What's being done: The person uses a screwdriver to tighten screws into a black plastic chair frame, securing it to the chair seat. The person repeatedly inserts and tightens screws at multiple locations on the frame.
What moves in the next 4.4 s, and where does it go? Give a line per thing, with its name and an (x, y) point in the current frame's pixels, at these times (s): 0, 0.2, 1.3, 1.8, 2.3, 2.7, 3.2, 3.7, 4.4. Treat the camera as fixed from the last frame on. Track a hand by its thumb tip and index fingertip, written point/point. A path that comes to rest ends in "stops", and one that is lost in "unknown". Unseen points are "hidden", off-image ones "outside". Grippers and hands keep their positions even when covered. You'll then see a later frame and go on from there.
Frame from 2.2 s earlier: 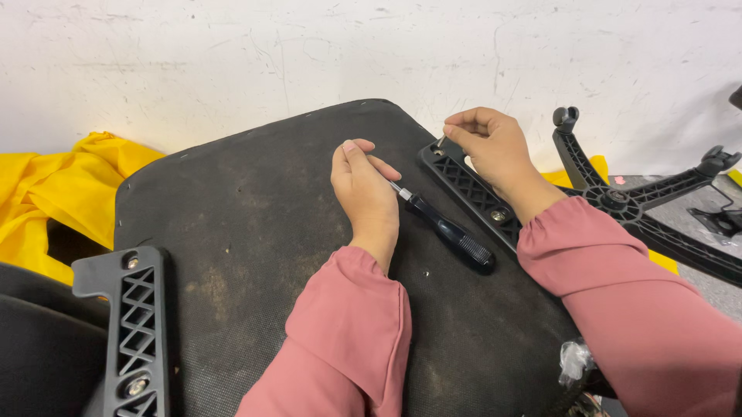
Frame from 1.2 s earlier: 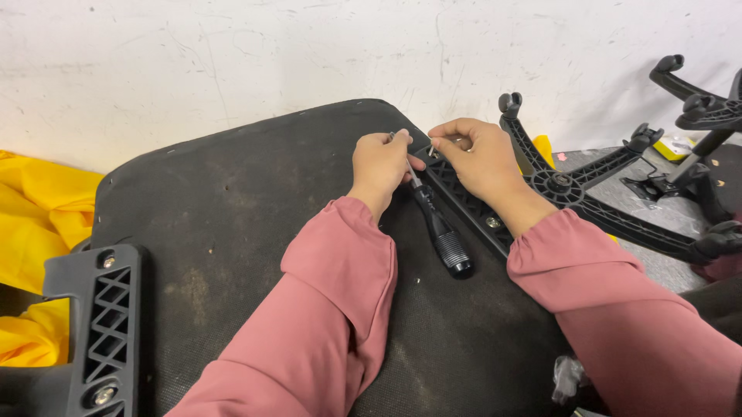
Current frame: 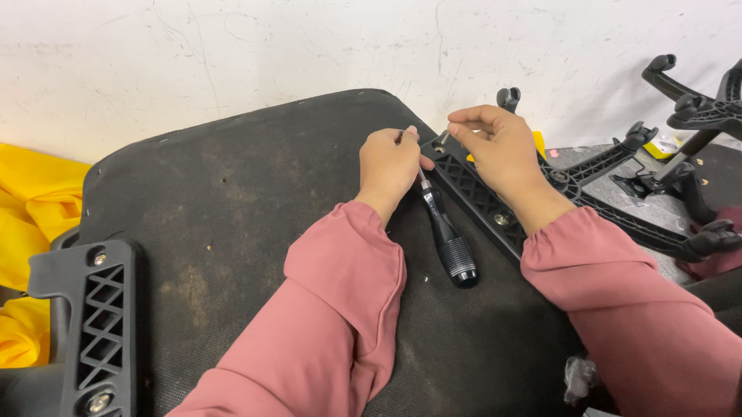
black-handled screwdriver: (438, 215) (437, 221) (445, 243) (443, 248) (438, 244) (441, 246) (442, 242) (445, 235) (445, 228)
long metal screw: (445, 136) (453, 131) (623, 219) outside outside outside outside hidden hidden
short metal screw: hidden hidden (621, 410) (621, 410) (621, 410) (614, 415) (683, 413) (526, 160) (458, 143)
left hand: (412, 128)/(422, 146) (417, 129)/(423, 146) (443, 140)/(455, 150) (441, 151)/(463, 157) (435, 148)/(456, 156) (436, 148)/(459, 156) (435, 144)/(461, 151) (419, 138)/(440, 139) (428, 134)/(444, 142)
right hand: (452, 129)/(451, 120) (462, 125)/(463, 107) (633, 190)/(618, 186) (689, 399)/(684, 401) outside (615, 416)/(615, 407) (689, 412)/(679, 413) (547, 159)/(528, 154) (464, 137)/(459, 134)

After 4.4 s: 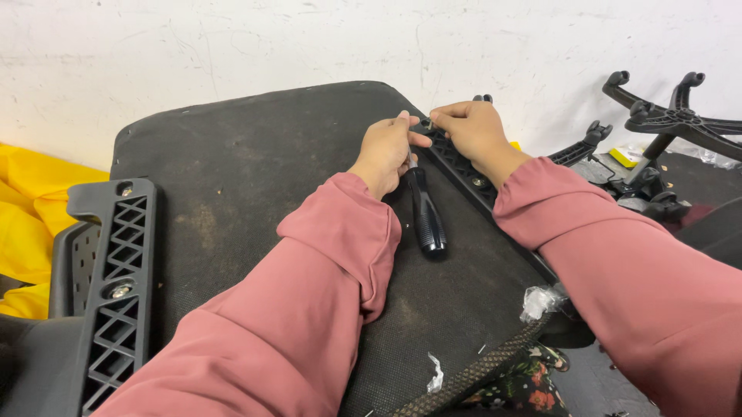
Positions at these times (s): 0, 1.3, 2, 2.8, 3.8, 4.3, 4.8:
short metal screw: (431, 123) (411, 113) (409, 119) stops
left hand: (403, 114)/(418, 123) (397, 119)/(406, 131) (395, 118)/(404, 129) (396, 121)/(405, 132) (397, 120)/(406, 130) (384, 108)/(400, 121) (410, 107)/(394, 102)
right hand: (436, 118)/(432, 117) (418, 122)/(414, 115) (419, 126)/(413, 117) (417, 128)/(415, 124) (417, 129)/(416, 128) (417, 127)/(419, 129) (416, 129)/(422, 130)

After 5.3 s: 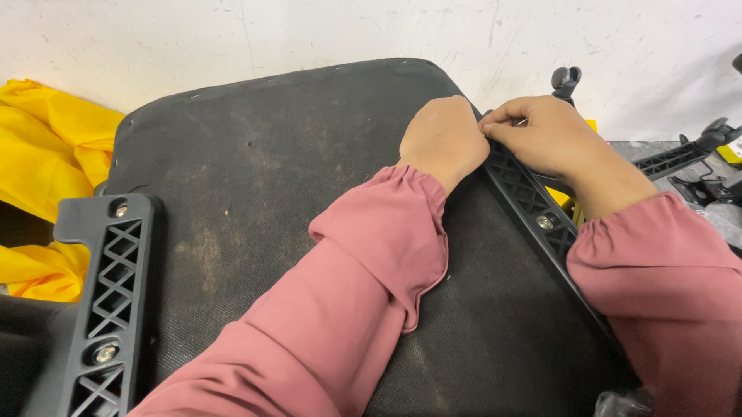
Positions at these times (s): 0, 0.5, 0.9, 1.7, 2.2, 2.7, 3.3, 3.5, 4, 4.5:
black-handled screwdriver: hidden hidden hidden hidden (419, 151) (452, 119) (619, 41) (646, 37) (691, 38) (602, 95)
short metal screw: (481, 126) (482, 129) (482, 127) (481, 126) (524, 130) stops
left hand: (476, 133)/(463, 133) (477, 136)/(463, 139) (482, 126)/(464, 138) (471, 133)/(456, 137) (393, 24)/(417, 33) (366, 97)/(361, 81) (481, 115)/(466, 90) (506, 123)/(500, 107) (513, 132)/(508, 102) (472, 139)/(461, 113)
right hand: (490, 129)/(488, 127) (490, 125)/(494, 126) (485, 124)/(498, 134) (488, 127)/(501, 129) (494, 98)/(508, 107) (496, 151)/(469, 105) (692, 6)/(635, 26) (709, 7)/(667, 16) (740, 5)/(721, 7) (575, 99)/(604, 84)

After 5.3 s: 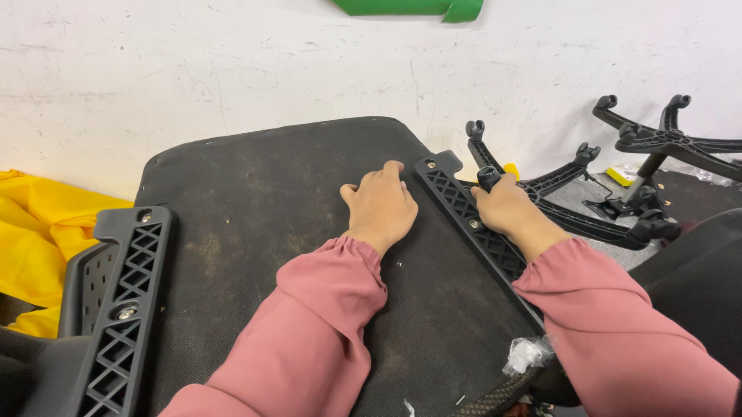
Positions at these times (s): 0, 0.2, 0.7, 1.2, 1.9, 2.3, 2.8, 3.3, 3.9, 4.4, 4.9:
black-handled screwdriver: (489, 181) (482, 157) (502, 136) (491, 102) (498, 91) (483, 95) (472, 93) (454, 86) (446, 88) stops
left hand: (400, 190)/(399, 173) (426, 187)/(409, 164) (446, 198)/(423, 170) (449, 197)/(429, 169) (443, 197)/(431, 175) (443, 198)/(431, 175) (443, 199)/(431, 176) (439, 198)/(428, 175) (437, 202)/(428, 174) (435, 205)/(430, 168) (435, 208)/(419, 153)
right hand: (473, 188)/(507, 183) (466, 169)/(495, 161) (486, 124)/(514, 123) (476, 94)/(510, 60) (499, 67)/(537, 25) (482, 70)/(515, 23) (470, 75)/(491, 23) (455, 56)/(455, 21) (439, 58)/(443, 23) (427, 58)/(440, 15) (446, 32)/(442, 14)

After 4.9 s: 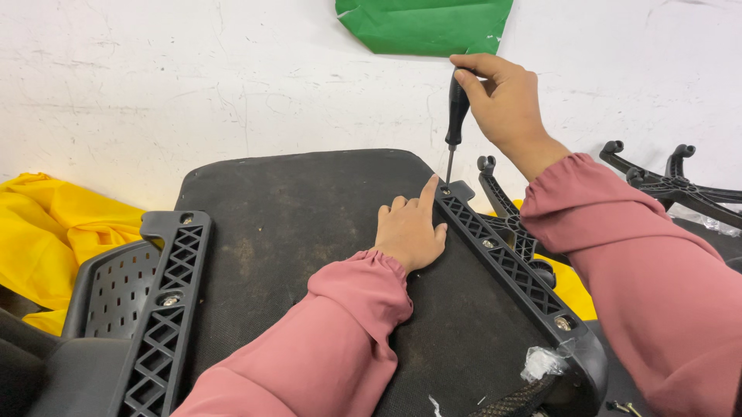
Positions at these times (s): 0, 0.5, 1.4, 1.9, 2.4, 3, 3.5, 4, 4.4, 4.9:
black-handled screwdriver: (456, 120) (471, 120) (455, 116) (461, 117) stops

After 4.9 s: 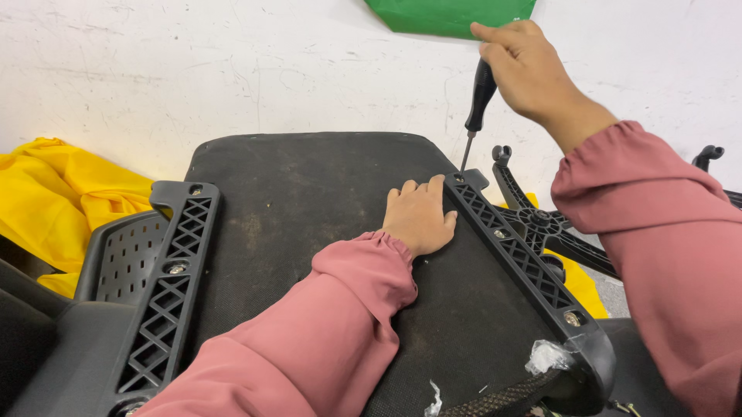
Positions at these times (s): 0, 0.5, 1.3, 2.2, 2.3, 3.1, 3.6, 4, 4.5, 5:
black-handled screwdriver: (479, 103) (480, 102) (473, 96) (478, 92) (478, 94) (478, 96) (490, 96) (483, 99) (477, 96) (495, 101)
right hand: (483, 54)/(478, 29) (483, 56)/(490, 22) (479, 53)/(475, 30) (474, 102)/(465, 87) (474, 100)/(468, 85) (479, 60)/(476, 36) (492, 56)/(492, 37) (489, 62)/(485, 43) (483, 52)/(473, 29) (486, 59)/(505, 44)

